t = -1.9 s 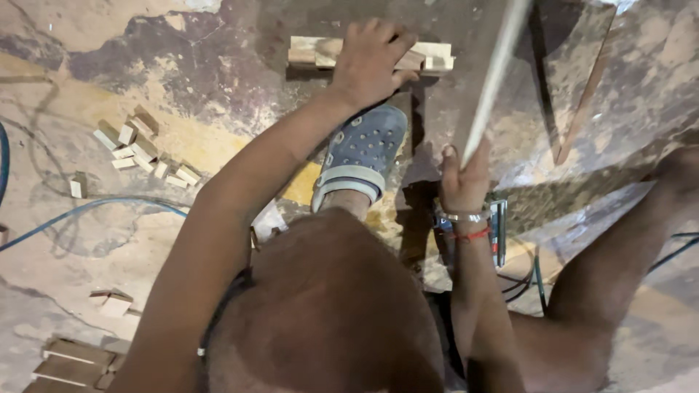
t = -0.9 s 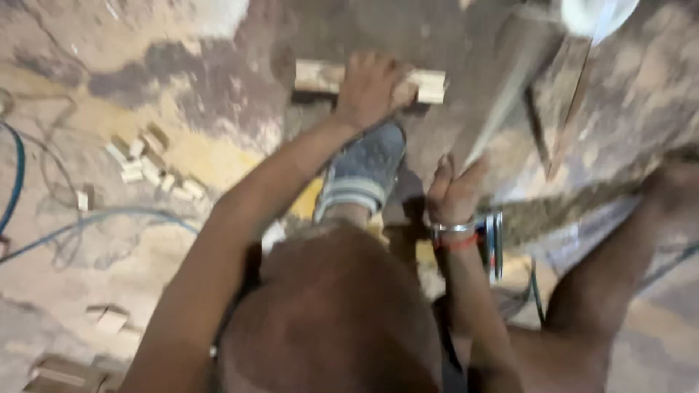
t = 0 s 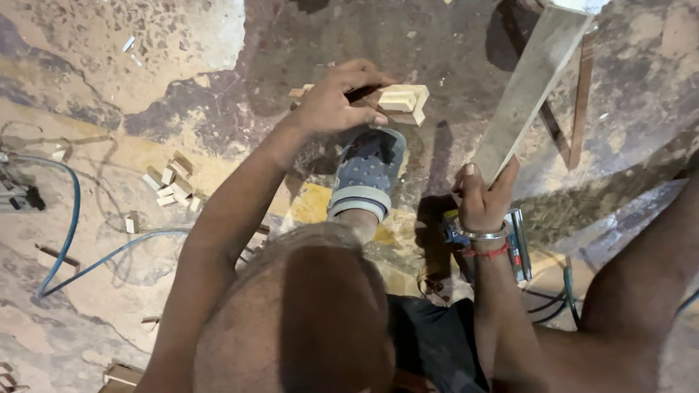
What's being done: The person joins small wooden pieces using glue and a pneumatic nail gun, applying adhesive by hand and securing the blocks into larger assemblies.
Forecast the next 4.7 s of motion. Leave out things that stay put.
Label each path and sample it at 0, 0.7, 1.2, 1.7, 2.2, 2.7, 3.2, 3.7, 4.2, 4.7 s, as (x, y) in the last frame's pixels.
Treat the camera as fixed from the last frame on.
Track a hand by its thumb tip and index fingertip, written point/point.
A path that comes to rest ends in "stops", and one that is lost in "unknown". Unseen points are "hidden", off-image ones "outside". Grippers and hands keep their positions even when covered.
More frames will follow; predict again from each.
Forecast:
wooden assembly of strips and blocks: (363, 99) (382, 95) (373, 90) (380, 88) (379, 90) (379, 89) (376, 102) stops
pale flat wooden plank: (526, 98) (479, 101) (451, 95) (478, 90) (495, 122) (473, 110) stops
blue pneumatic nail gun: (488, 238) (488, 238) (488, 238) (488, 238) (488, 238) (481, 239) (504, 238) (485, 159) (475, 148) (497, 150)
left hand: (385, 124)/(395, 83) (429, 115)/(433, 89) (429, 105)/(428, 89) (428, 107)/(429, 90) (432, 108)/(432, 88) (431, 104)/(428, 87) (423, 121)/(423, 101) stops
right hand: (474, 167)/(494, 148) (466, 160)/(487, 133) (446, 157)/(473, 133) (456, 160)/(480, 138) (505, 191)/(534, 164) (455, 258)/(500, 224) (482, 257)/(499, 251) (471, 181)/(475, 160) (466, 168)/(465, 149) (484, 175)/(487, 158)

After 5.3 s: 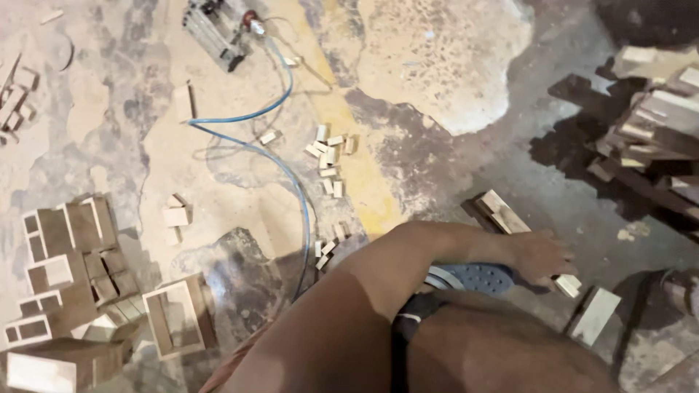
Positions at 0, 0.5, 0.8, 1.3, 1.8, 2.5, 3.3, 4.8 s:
wooden assembly of strips and blocks: (528, 245) (574, 245) (598, 220) (627, 239) (637, 240) (632, 259) (626, 262) (501, 235)
pale flat wooden plank: (593, 319) (593, 319) (593, 319) (593, 319) (593, 319) (593, 319) (593, 319) (613, 313)
blue pneumatic nail gun: (599, 371) (594, 389) outside outside (576, 388) (572, 392) (571, 387) (605, 376)
left hand: (552, 295)/(574, 277) (566, 249)/(580, 244) (581, 231)/(618, 210) (607, 269)/(658, 216) (621, 272)/(660, 220) (618, 273)/(668, 234) (600, 283)/(675, 240) (507, 249)/(520, 238)
right hand: (646, 335)/(647, 352) outside outside outside outside outside (516, 372)/outside (573, 337)/(563, 326)

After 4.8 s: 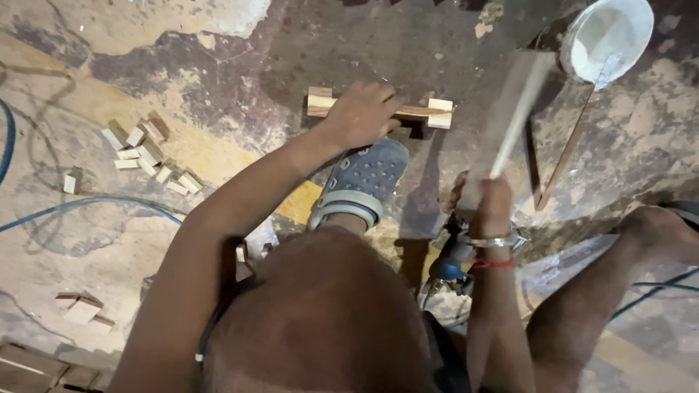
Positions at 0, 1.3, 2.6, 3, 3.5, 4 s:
pale flat wooden plank: (509, 129) (445, 119) (452, 150) (498, 150) (501, 161) (495, 147)
left hand: (393, 121)/(400, 101) (394, 117)/(403, 106) (391, 117)/(399, 106) (401, 121)/(408, 104) (393, 121)/(410, 103) (400, 123)/(416, 93)
right hand: (485, 172)/(475, 165) (433, 171)/(436, 157) (420, 191)/(424, 179) (465, 204)/(446, 206) (468, 206)/(447, 197) (475, 196)/(448, 183)

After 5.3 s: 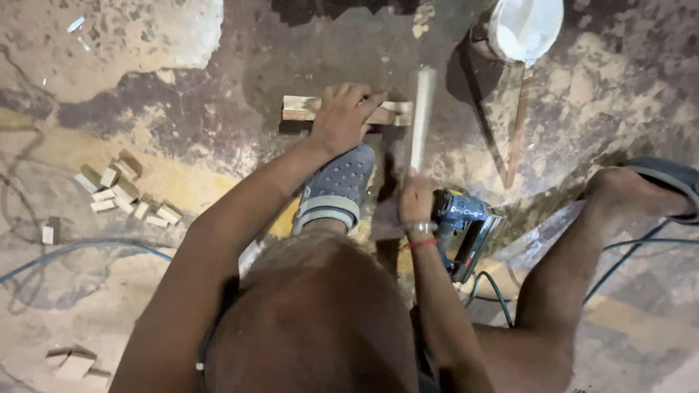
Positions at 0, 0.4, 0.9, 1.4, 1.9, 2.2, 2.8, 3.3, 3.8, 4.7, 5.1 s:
wooden assembly of strips and blocks: (347, 111) (349, 103) (350, 89) outside outside outside hidden hidden hidden hidden hidden
pale flat wooden plank: (419, 126) (454, 173) (439, 175) (442, 162) (440, 129) (420, 120) stops
left hand: (362, 121)/(383, 94) (370, 123)/(379, 90) (372, 107)/(384, 75) unknown
right hand: (419, 179)/(404, 183) (436, 210)/(417, 215) (406, 210)/(406, 217) (409, 198)/(411, 198) (416, 178)/(422, 163) (420, 175)/(418, 168) (567, 251)/(601, 226) (599, 167)/(633, 156) (575, 164)/(598, 151) (429, 152)/(444, 128) (391, 127)/(397, 105)

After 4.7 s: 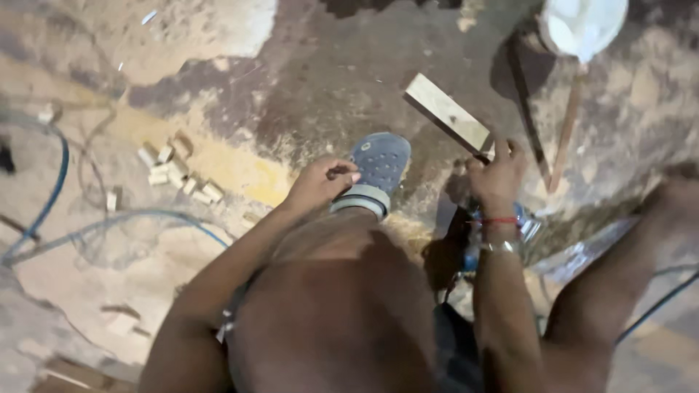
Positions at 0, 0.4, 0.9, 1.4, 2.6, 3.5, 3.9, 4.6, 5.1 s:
thin brown glue stick: (569, 111) hidden hidden hidden (691, 65) (550, 213) (498, 222) (507, 219) (519, 214)
small wooden block: (165, 154) (165, 154) (165, 154) hidden (449, 192) (463, 163) (468, 170) (470, 161) (470, 160)
left hand: (357, 175)/(356, 170) (307, 190)/(300, 180) (203, 160)/(170, 133) (216, 141)/(207, 128) (439, 210)/(446, 186) (446, 182)/(461, 149) (456, 185)/(471, 154) (457, 183)/(467, 150) (451, 178)/(465, 146)
right hand: (478, 158)/(496, 135) (442, 131)/(449, 110) (476, 153)/(501, 127) (572, 155)/(637, 145) (690, 91)/(671, 70) (527, 244)/(519, 239) (483, 244)/(485, 225) (489, 248)/(492, 233) (489, 240)/(505, 226)

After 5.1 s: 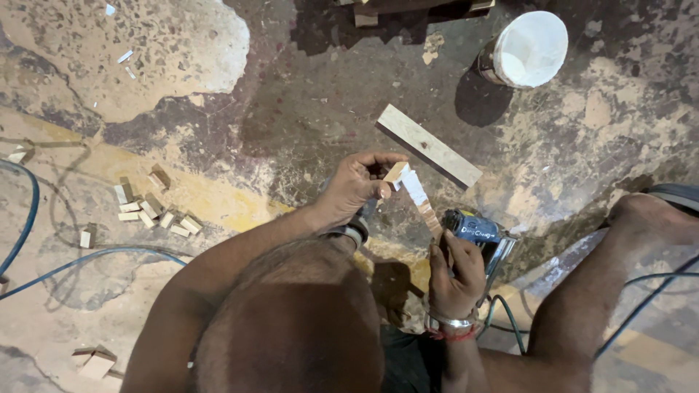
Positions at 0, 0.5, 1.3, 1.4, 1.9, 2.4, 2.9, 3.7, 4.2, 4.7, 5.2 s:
thin brown glue stick: (433, 222) (469, 197) (554, 135) (550, 133) (538, 135) stops
small wooden block: (395, 175) (395, 172) (358, 169) (360, 168) (353, 160) (375, 179) (375, 199) (368, 213) (374, 207) (371, 223) (403, 198)
left hand: (387, 192)/(403, 161) (387, 182)/(396, 156) (346, 152)/(370, 168) (347, 152)/(371, 171) (332, 146)/(367, 170) (344, 165)/(384, 176) (371, 224)/(395, 199) (364, 239)/(396, 207) (350, 228)/(393, 194) (352, 250)/(397, 192) (376, 234)/(385, 166)
right hand: (436, 248)/(448, 233) (464, 224)/(468, 208) (538, 155)/(529, 151) (536, 150)/(524, 153) (541, 166)/(566, 151) (363, 199)/(383, 155) (368, 213)/(382, 174) (362, 227)/(372, 195) (369, 223)/(379, 190) (372, 233)/(374, 207) (387, 218)/(395, 182)

